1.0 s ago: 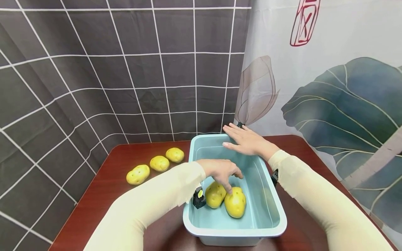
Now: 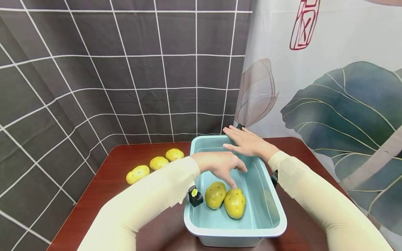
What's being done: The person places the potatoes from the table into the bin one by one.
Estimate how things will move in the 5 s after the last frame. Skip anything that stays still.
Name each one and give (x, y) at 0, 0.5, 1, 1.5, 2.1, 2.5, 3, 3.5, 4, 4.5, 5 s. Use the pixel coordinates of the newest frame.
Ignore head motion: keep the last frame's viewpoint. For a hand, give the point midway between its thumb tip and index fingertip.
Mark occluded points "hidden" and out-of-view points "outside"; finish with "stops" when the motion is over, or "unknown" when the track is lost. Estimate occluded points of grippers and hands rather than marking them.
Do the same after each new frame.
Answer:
left hand: (244, 181) (229, 162) (200, 151) (162, 152) (141, 166) (142, 172) (146, 172) (148, 171) (147, 170) (143, 172) (144, 178)

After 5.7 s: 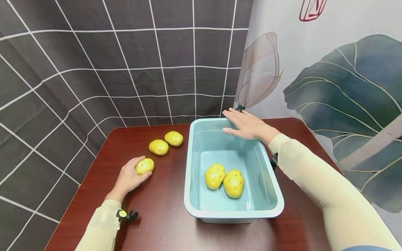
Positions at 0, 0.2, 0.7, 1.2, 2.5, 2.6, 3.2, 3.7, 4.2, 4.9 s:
yellow potato: (144, 167) (146, 167) (155, 161) (163, 155) (207, 143) (210, 145) (225, 155) (236, 160) (233, 165) (232, 165)
left hand: (149, 165) (151, 165) (159, 159) (170, 154) (214, 144) (217, 146) (231, 156) (242, 162) (240, 167) (239, 165)

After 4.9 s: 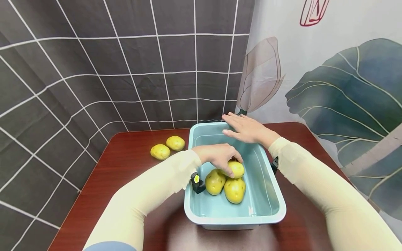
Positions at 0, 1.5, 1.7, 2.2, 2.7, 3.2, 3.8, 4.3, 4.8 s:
left hand: (241, 170) (241, 167) (235, 163) (209, 152) (177, 145) (161, 149) (166, 151) (169, 154) (166, 157)

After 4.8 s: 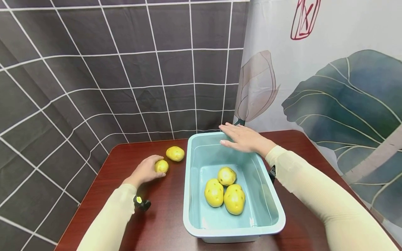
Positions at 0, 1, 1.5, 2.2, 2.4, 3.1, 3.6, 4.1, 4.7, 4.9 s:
yellow potato: (161, 167) (157, 175) (158, 174) (158, 175) (158, 175) (162, 170) (166, 167) (175, 167) (199, 168) (208, 170)
left hand: (166, 167) (163, 174) (165, 173) (165, 174) (165, 175) (170, 169) (174, 165) (184, 166) (207, 170) (217, 172)

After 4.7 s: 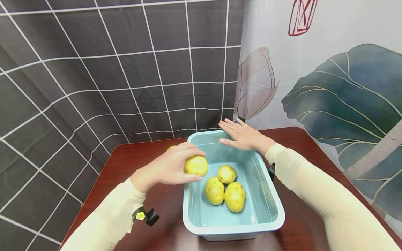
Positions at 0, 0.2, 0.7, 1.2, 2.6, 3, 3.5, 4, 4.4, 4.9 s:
yellow potato: (196, 167) (206, 168) (221, 171) (233, 174) (245, 194) (246, 196) (219, 215) stops
left hand: (206, 168) (216, 171) (230, 173) (242, 176) (249, 190) (249, 191) (250, 190) (251, 190) (251, 186) (241, 175)

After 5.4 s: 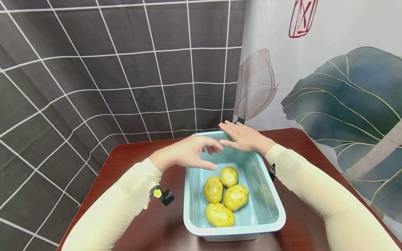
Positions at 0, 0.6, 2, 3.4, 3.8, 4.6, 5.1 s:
yellow potato: (175, 153) (175, 153) (176, 155) (175, 157) (170, 161) (165, 171) (167, 171)
left hand: (221, 160) (189, 149) (177, 151) (179, 156) (175, 160) (170, 169) (172, 169)

